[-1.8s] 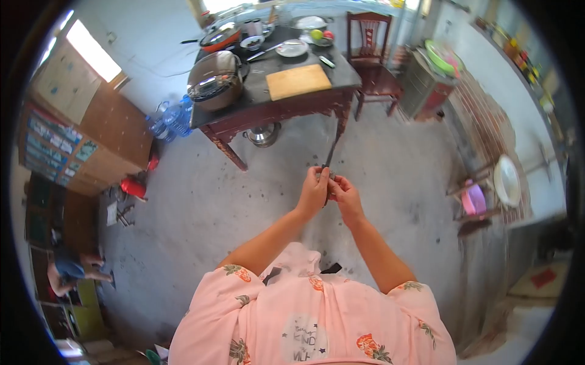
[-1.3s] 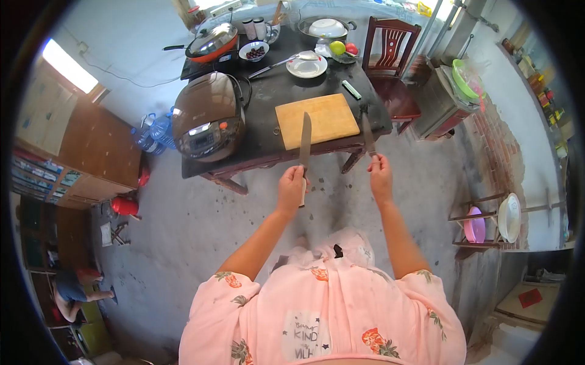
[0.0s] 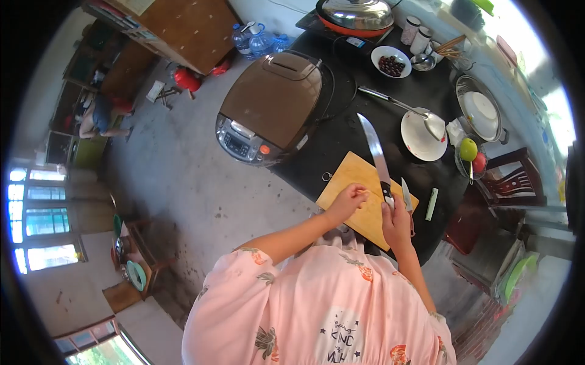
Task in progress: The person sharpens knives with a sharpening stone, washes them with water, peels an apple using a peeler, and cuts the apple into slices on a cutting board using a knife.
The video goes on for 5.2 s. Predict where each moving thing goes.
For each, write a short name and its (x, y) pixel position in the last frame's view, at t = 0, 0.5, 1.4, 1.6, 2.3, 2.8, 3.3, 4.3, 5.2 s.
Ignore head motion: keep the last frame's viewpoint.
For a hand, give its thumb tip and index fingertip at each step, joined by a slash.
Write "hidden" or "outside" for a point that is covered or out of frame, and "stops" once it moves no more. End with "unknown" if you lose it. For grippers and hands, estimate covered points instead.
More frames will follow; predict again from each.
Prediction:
large knife with black and white handle: (379, 162) (408, 119) (431, 139) (458, 169) (500, 230) (501, 224) (437, 201) (415, 200) (438, 195)
green apple: (467, 150) (467, 150) (467, 150) (467, 150) (468, 151) (455, 159) (370, 193) (367, 196) (365, 195)
left hand: (367, 195)/(367, 193) (354, 182)/(355, 185) (369, 185)/(369, 184) (379, 186)/(380, 184) (471, 162)/(480, 144) (466, 164)/(465, 154) (378, 194)/(378, 186) (372, 194)/(365, 190) (368, 190)/(366, 190)
right hand: (383, 205)/(387, 196) (396, 172)/(404, 166) (416, 189)/(421, 182) (436, 206)/(440, 200) (474, 246)/(475, 243) (472, 242)/(470, 239) (428, 226)/(431, 223) (409, 228)/(407, 231) (424, 223)/(430, 218)

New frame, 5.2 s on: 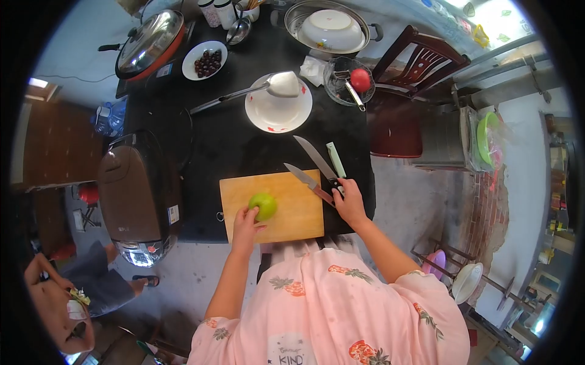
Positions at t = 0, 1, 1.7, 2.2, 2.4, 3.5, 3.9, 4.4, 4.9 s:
large knife with black and white handle: (321, 165) (312, 147) stops
green apple: (262, 206) (268, 206) (269, 214) (284, 218) (291, 209) (314, 189) (311, 194) (321, 194) (313, 189)
metal peeler: (352, 91) (351, 89) (339, 166) (306, 195) (315, 186) (352, 141) (366, 149) (341, 170) (356, 143)
left hand: (254, 208)/(256, 206) (269, 209)/(256, 202) (270, 223)/(264, 205) (287, 234)/(276, 203) (295, 227)/(284, 194) (317, 205)/(306, 179) (315, 207)/(304, 182) (324, 213)/(312, 182) (318, 206)/(307, 175)
right hand: (335, 190)/(339, 181) (359, 99)/(360, 95) (349, 130)/(341, 133) (310, 149)/(304, 162) (322, 142)/(316, 154) (386, 112)/(369, 119) (394, 114)/(377, 113) (359, 122)/(347, 131) (380, 104)/(368, 112)

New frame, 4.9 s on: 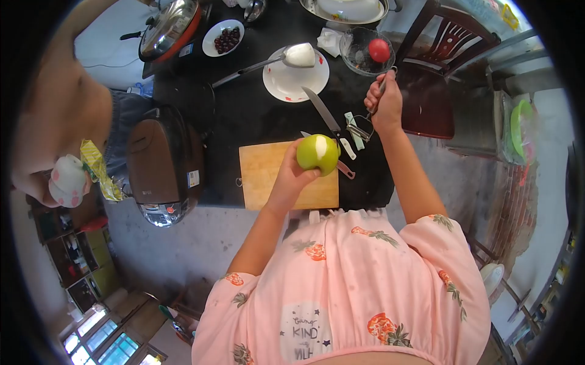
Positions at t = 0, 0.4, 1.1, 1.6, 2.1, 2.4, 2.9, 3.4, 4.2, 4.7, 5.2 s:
green apple: (317, 155) (328, 161) (327, 160) (332, 159) (336, 154) (341, 159) (323, 155) (329, 164) (328, 155) (338, 163) (339, 162)
metal peeler: (369, 113) (350, 141) (356, 133) (360, 129) (366, 125) (355, 135) (367, 119) (353, 125) (358, 137) (368, 123) (368, 128)
left hand: (320, 172)/(311, 141) (338, 177)/(326, 147) (332, 181)/(321, 145) (333, 180)/(325, 144) (333, 174)/(331, 139) (336, 177)/(332, 142) (334, 174)/(320, 144) (337, 180)/(325, 150) (334, 175)/(324, 145) (338, 184)/(331, 143) (337, 175)/(334, 145)
right hand: (390, 72)/(379, 80) (371, 80)/(357, 94) (378, 76)/(365, 88) (381, 77)/(368, 88) (388, 75)/(375, 85) (369, 76)/(358, 88) (391, 78)/(379, 87) (377, 81)/(365, 91) (383, 83)/(369, 94) (393, 84)/(381, 91) (385, 82)/(376, 91)

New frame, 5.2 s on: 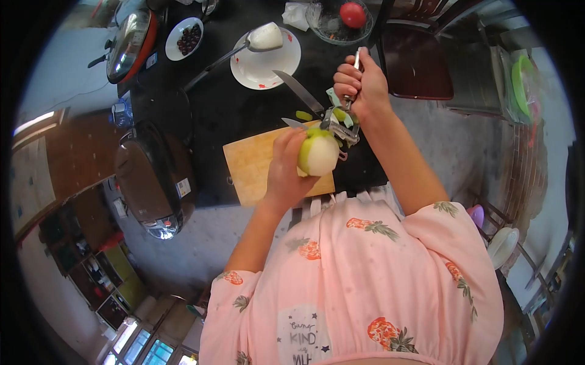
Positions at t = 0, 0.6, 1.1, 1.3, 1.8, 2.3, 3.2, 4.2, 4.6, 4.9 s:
green apple: (317, 152) (306, 143) (307, 151) (309, 154) (302, 151) (310, 152) (287, 162) (282, 182) (282, 190) (290, 195)
metal peeler: (347, 106) (345, 105) (325, 131) (324, 133) (329, 123) (323, 128) (354, 119) (306, 157) (329, 132) (324, 130)
left hand: (320, 166)/(306, 136) (323, 161)/(295, 128) (322, 162)/(301, 143) (322, 164)/(302, 146) (317, 166)/(297, 138) (318, 171)/(298, 136) (298, 174)/(280, 148) (292, 205)/(277, 163) (292, 211)/(275, 168) (291, 208)/(277, 168)
right hand: (360, 49)/(350, 62) (365, 54)/(354, 65) (343, 59)/(327, 77) (339, 61)/(325, 80) (350, 55)/(335, 72) (340, 60)/(328, 77) (375, 70)/(364, 81) (335, 93)/(317, 112) (357, 83)/(342, 98) (348, 82)/(336, 95)

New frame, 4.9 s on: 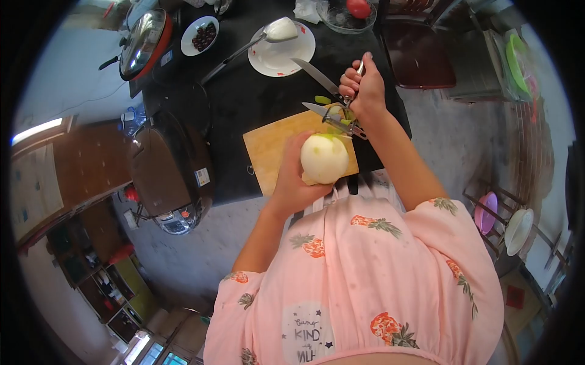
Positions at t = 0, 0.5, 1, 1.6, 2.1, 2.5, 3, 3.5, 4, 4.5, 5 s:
large knife with black and white handle: (323, 80) (323, 80) (323, 80) (323, 80) (323, 80) (323, 80) (323, 80) (323, 80) (321, 81) (336, 61) (337, 46)
green apple: (324, 159) (309, 144) (246, 315) (176, 257) (264, 124) (277, 154) stops
metal peeler: (347, 103) (385, 112) (389, 119) (387, 108) (359, 26) (351, 19) stops
left hand: (325, 175)/(310, 130) (319, 170)/(297, 119) (239, 327)/(228, 291) (172, 282)/(161, 194) (267, 133)/(260, 117) (277, 158)/(274, 152) (283, 158)/(273, 152) (279, 157)/(274, 149) (277, 159)/(271, 152) (279, 163)/(272, 158) (279, 162)/(273, 157)
right hand: (367, 55)/(357, 67) (406, 73)/(397, 81) (409, 79)/(399, 87) (415, 76)/(402, 79) (376, 33)/(371, 34) (353, 67)/(351, 66) (355, 134)/(352, 126) (347, 127)/(350, 122) (343, 102)/(342, 91) (345, 87)/(343, 82) (341, 77)/(339, 70)

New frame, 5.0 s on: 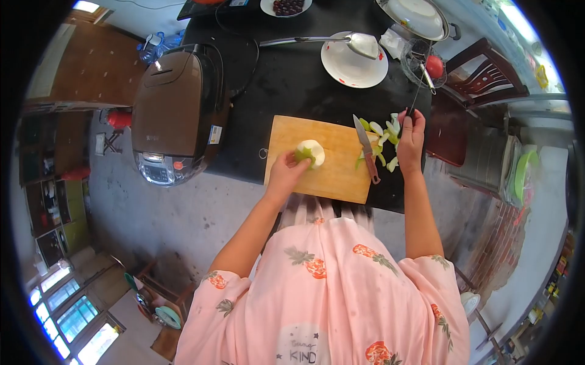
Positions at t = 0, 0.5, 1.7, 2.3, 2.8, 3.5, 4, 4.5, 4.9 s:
large knife with black and white handle: (417, 91) (337, 168) (320, 168) (321, 167) (330, 173) (340, 183) (339, 176) (343, 169) (362, 162)
green apple: (310, 154) (308, 153) (311, 154) (311, 153) (313, 151) (311, 162) (311, 166) (302, 166) (300, 168)
left hand: (308, 161)/(299, 152) (306, 161)/(298, 153) (310, 162)/(299, 156) (310, 160)/(299, 153) (309, 158)/(300, 151) (309, 176)/(305, 148) (313, 181)/(304, 153) (302, 181)/(295, 153) (300, 184)/(291, 151)
right hand: (407, 118)/(406, 111) (348, 184)/(353, 186) (328, 188)/(336, 195) (331, 187)/(336, 192) (341, 199)/(347, 201) (354, 204)/(355, 208) (349, 189)/(354, 196) (353, 185)/(356, 193) (372, 185)/(374, 197)

